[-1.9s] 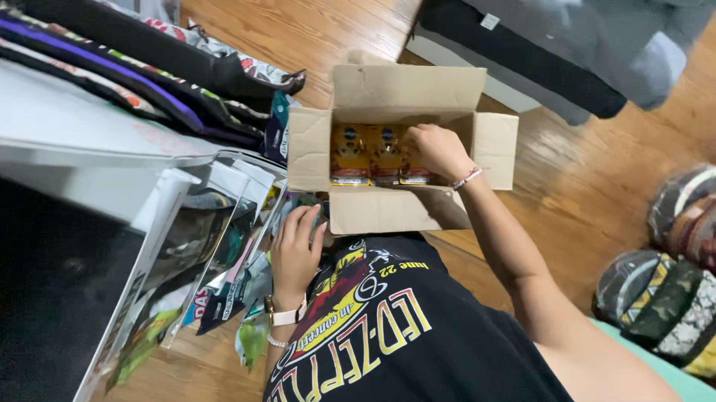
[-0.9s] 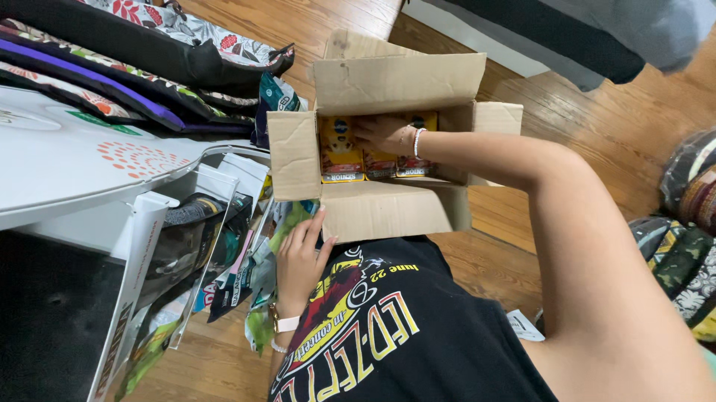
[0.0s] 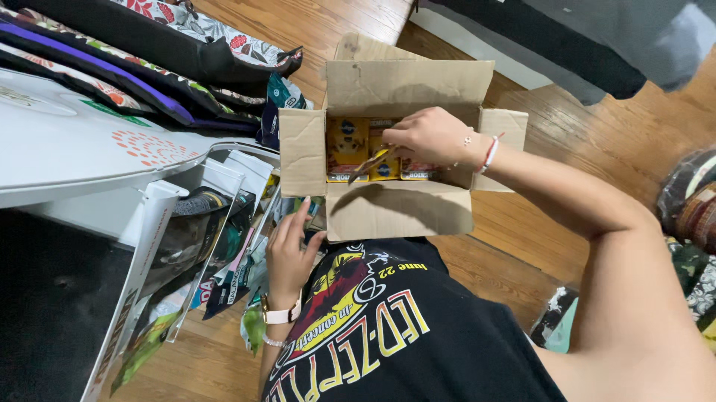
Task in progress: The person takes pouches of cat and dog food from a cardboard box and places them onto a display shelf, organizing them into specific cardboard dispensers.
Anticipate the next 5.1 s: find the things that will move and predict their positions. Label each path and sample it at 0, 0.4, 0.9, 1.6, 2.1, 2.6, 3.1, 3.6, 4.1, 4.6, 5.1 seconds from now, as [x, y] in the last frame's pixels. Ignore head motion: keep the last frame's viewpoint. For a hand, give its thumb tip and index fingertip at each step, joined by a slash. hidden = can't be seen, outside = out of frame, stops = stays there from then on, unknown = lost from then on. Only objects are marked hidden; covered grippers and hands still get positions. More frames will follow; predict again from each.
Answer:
yellow Pedigree Senior pouch: [373, 163] [318, 206] [272, 229] [265, 219] [264, 211] [268, 208] [265, 202] hidden hidden hidden hidden
yellow Pedigree Senior pouch: [348, 147] [348, 147] [348, 147] [348, 147] [334, 156] [351, 149] [310, 194] [287, 204] [290, 195] [303, 195] [298, 201]
yellow Pedigree Senior pouch: [418, 165] [418, 165] [418, 165] [418, 165] [418, 165] [418, 165] [418, 165] [418, 165] [418, 165] [428, 158] [406, 145]
left hand: [325, 233]/[308, 203] [282, 224]/[311, 186] [273, 220]/[297, 187] [253, 236]/[281, 196] [251, 228]/[279, 190] [254, 214]/[275, 184] [281, 203]/[308, 176] [317, 195]/[319, 167] [282, 215]/[286, 174] [287, 220]/[288, 181] [286, 219]/[289, 182]
right hand: [397, 153]/[390, 141] [341, 216]/[338, 194] [354, 167]/[353, 160] [340, 147]/[330, 144] [369, 157]/[340, 149] [380, 154]/[382, 137] [342, 203]/[333, 184] [362, 166]/[364, 156] [410, 148]/[405, 145] [392, 146]/[392, 143] [407, 136]/[409, 136]

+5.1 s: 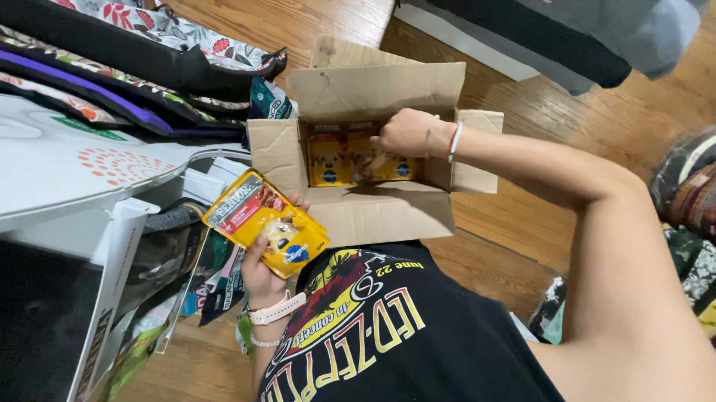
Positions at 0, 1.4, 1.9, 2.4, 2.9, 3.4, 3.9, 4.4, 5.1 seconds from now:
yellow Pedigree Senior pouch: [371, 163] outside outside hidden hidden hidden hidden hidden hidden
left hand: [263, 236]/[266, 198] outside outside unknown
right hand: [387, 143]/[389, 142] outside/[106, 369] outside unknown

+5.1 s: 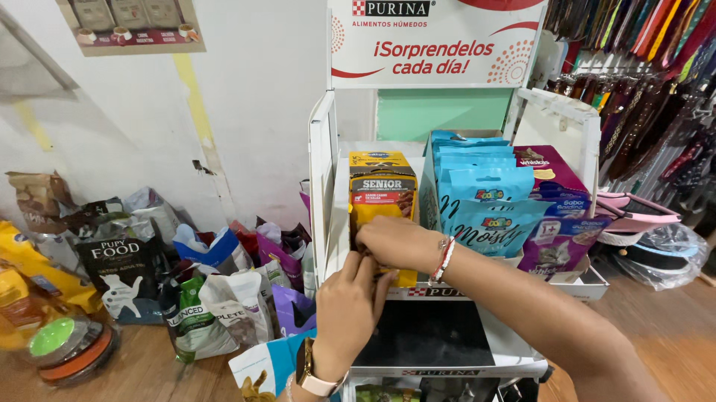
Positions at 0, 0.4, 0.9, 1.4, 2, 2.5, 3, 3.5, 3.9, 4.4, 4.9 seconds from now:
yellow Pedigree Senior pouch: [383, 209] [382, 210] [383, 209] [383, 210] [385, 224] [385, 224] [385, 224] [385, 224] [385, 224] hidden hidden
left hand: [393, 272]/[372, 274] [393, 271]/[371, 274] [397, 272]/[370, 280] [388, 276]/[375, 266] [360, 260]/[368, 250] [363, 273]/[360, 271] [355, 267]/[349, 279] [377, 260]/[370, 259] [483, 397]/[477, 389] outside outside
right hand: [370, 249]/[370, 258] [384, 248]/[382, 255] [382, 235]/[390, 243] [382, 239]/[383, 234] [402, 267]/[391, 252] [405, 265]/[399, 269] [408, 284]/[409, 278] [419, 276]/[402, 272] [530, 398]/[510, 392] outside outside

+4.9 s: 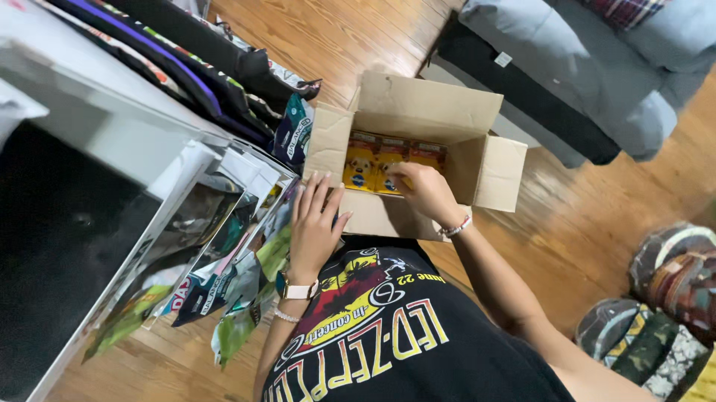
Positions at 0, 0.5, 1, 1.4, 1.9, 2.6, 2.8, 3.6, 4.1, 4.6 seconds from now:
yellow Pedigree Senior pouch: [359, 162] [359, 162] [359, 162] [371, 163] [399, 154] [342, 191] [334, 184] [320, 177] stops
left hand: [351, 209]/[343, 185] [354, 213]/[344, 183] [357, 214]/[348, 183] [357, 213]/[350, 182] [347, 196]/[338, 172] [298, 181]/[354, 165] [283, 184]/[348, 160] [270, 182]/[315, 154] [274, 183]/[312, 153] [278, 179]/[316, 153]
right hand: [394, 183]/[389, 174] [398, 174]/[395, 170] [371, 167]/[377, 160] [375, 175]/[386, 183] [395, 174]/[394, 166] [376, 191]/[387, 196] [409, 166]/[414, 166] [388, 182]/[399, 191] [381, 179]/[385, 183] [383, 172]/[385, 172]

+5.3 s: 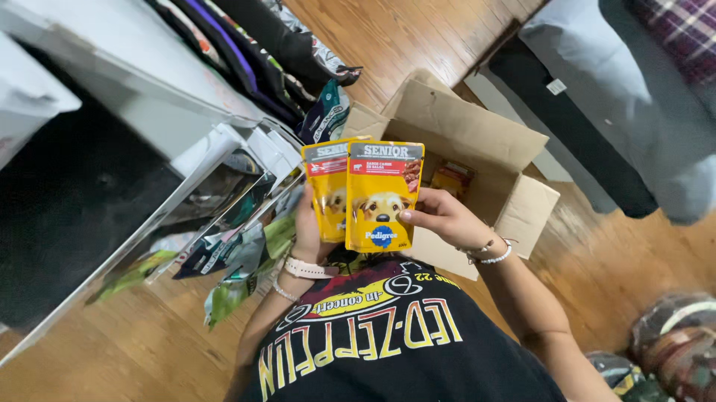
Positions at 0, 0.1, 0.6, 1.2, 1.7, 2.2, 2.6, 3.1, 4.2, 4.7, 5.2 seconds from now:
yellow Pedigree Senior pouch: [383, 197] [362, 204] [317, 211] [367, 178] [369, 168] [371, 162] [359, 168] [321, 179] outside hidden hidden
yellow Pedigree Senior pouch: [451, 180] [451, 180] [451, 180] [451, 180] [436, 182] [421, 181] [406, 183] [412, 178] [208, 258] [35, 351] outside
left hand: [307, 179]/[341, 166] [316, 184]/[352, 171] [326, 192]/[355, 167] [310, 189]/[341, 157] [310, 182]/[337, 152] [309, 176]/[333, 148] [303, 180]/[324, 153] [293, 187]/[299, 174] [157, 291]/[134, 250] outside unknown
right hand: [394, 217]/[386, 210] [380, 220]/[373, 212] [366, 214]/[384, 211] [443, 202]/[460, 205] [413, 206]/[426, 210] [423, 196]/[431, 205] [425, 208]/[429, 209] [415, 183]/[424, 185] [218, 255]/[210, 228] [61, 331]/[31, 304] unknown

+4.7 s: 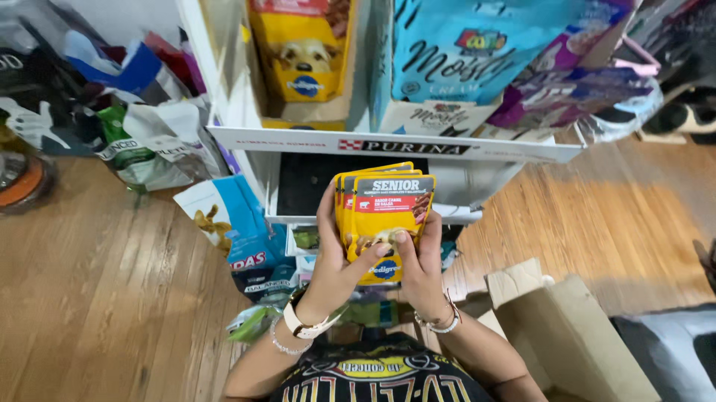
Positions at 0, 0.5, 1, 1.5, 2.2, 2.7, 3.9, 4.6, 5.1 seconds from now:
yellow Pedigree Senior pouch: [390, 229] [343, 112] [296, 31] [306, 32] [297, 69] [292, 74] [295, 74] [283, 82] [283, 82]
left hand: [389, 245]/[335, 181] [331, 138]/[221, 18] [276, 29]/outside [283, 31]/outside [300, 84]/outside [285, 84]/outside [286, 81]/outside [390, 272]/[376, 209] [377, 323]/[391, 277]
right hand: [409, 231]/[417, 211] [369, 122]/[407, 55] [320, 32]/outside [318, 29]/outside [312, 74]/outside [309, 78]/outside [311, 95]/[304, 15] [417, 278]/[411, 245] [432, 316]/[422, 292]

